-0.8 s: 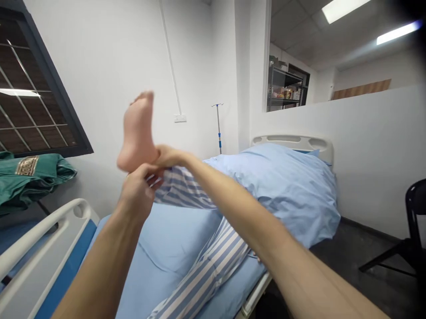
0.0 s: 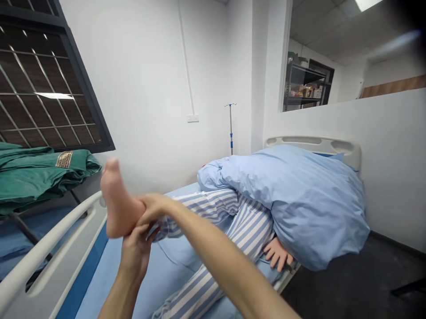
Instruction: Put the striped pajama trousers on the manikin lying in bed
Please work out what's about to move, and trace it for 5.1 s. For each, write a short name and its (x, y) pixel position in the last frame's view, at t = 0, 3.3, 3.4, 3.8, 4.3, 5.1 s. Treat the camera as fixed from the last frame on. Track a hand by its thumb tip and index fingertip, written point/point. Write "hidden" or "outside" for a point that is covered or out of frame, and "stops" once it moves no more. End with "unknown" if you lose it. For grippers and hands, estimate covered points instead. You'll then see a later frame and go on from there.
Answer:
manikin's right leg in striped pajamas: (190, 211) (182, 255) (182, 255) (182, 255) (183, 253) (205, 189)
left hand: (148, 225)/(149, 218) (137, 306)/(138, 298) stops
right hand: (139, 228)/(138, 217) (136, 311)/(137, 293) (137, 311)/(137, 293) (136, 310)/(138, 292) (135, 311)/(136, 290) (183, 162)/(177, 158)

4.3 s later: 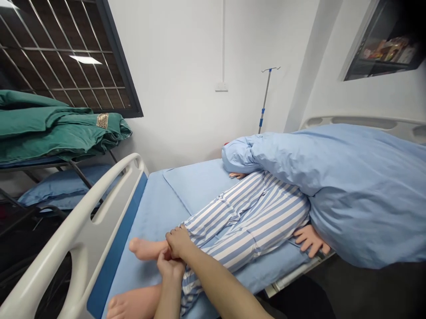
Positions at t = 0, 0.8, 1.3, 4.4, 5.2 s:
manikin's right leg in striped pajamas: (208, 217) (299, 142) (242, 166) (255, 220) (255, 220)
manikin's left leg in striped pajamas: (232, 250) (232, 250) (232, 250) (273, 155) (242, 208)
right hand: (169, 252)/(169, 237) (244, 111)/(233, 108) (195, 156)/(192, 150) (220, 99)/(210, 99) (151, 226)/(156, 207)

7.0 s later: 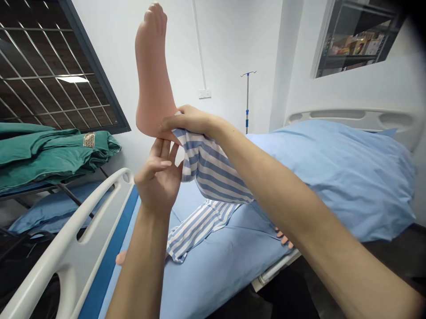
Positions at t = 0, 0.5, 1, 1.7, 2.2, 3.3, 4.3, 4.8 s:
manikin's left leg in striped pajamas: (216, 175) (204, 188) (206, 229) (214, 253) (213, 250) (227, 174) (213, 256) (214, 255)
left hand: (171, 157)/(170, 131) (156, 185)/(153, 160) (124, 272)/(127, 270) (148, 314)/(150, 311) (150, 307)/(149, 300) (187, 152)/(173, 124) (142, 280)/(143, 274) (160, 300)/(159, 293)
right hand: (161, 126)/(170, 130) (144, 159)/(150, 155) (130, 273)/(141, 244) (154, 310)/(155, 279) (152, 306)/(152, 278) (194, 94)/(194, 126) (152, 303)/(155, 273) (152, 303)/(156, 274)

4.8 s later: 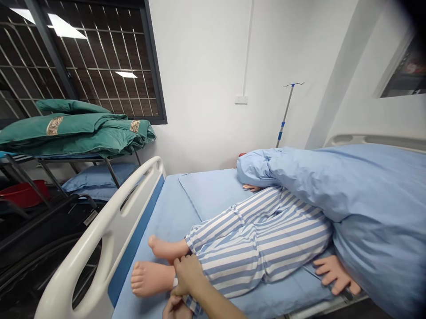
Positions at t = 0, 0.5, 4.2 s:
manikin's right leg in striped pajamas: (223, 223) (223, 223) (218, 213)
manikin's left leg in striped pajamas: (240, 268) (242, 263) (259, 244)
left hand: (180, 295)/(180, 288) (171, 250)/(174, 247) (190, 217)/(197, 207)
right hand: (173, 296)/(178, 267) (172, 287)/(177, 261) unknown

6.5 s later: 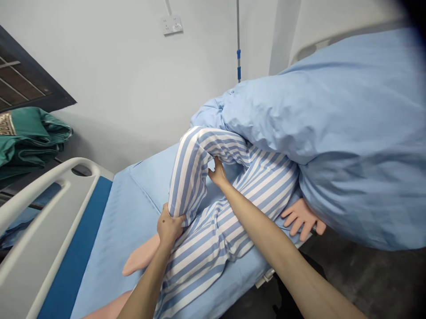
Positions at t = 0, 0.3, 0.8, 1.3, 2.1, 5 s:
manikin's right leg in striped pajamas: (188, 168) (182, 193) (187, 205) (185, 206) (184, 174) (181, 200)
left hand: (180, 216)/(172, 208) (153, 244)/(151, 232) (141, 257)/(147, 239) (141, 256)/(146, 239) (174, 218)/(166, 213) (146, 249)/(146, 237)
right hand: (209, 169)/(212, 156) (205, 183)/(208, 178) (209, 196)/(212, 190) (209, 196)/(211, 189) (204, 175)/(204, 166) unknown

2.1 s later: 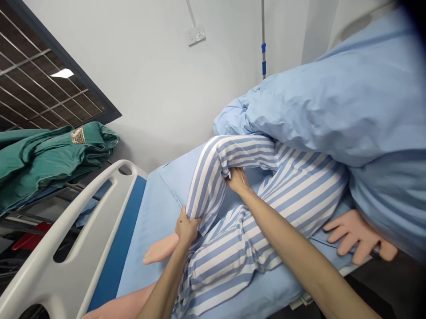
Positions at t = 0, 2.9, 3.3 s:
manikin's right leg in striped pajamas: (208, 175) (206, 201) (205, 183)
left hand: (199, 218)/(192, 212) (174, 244)/(174, 233) (188, 228)/(183, 219)

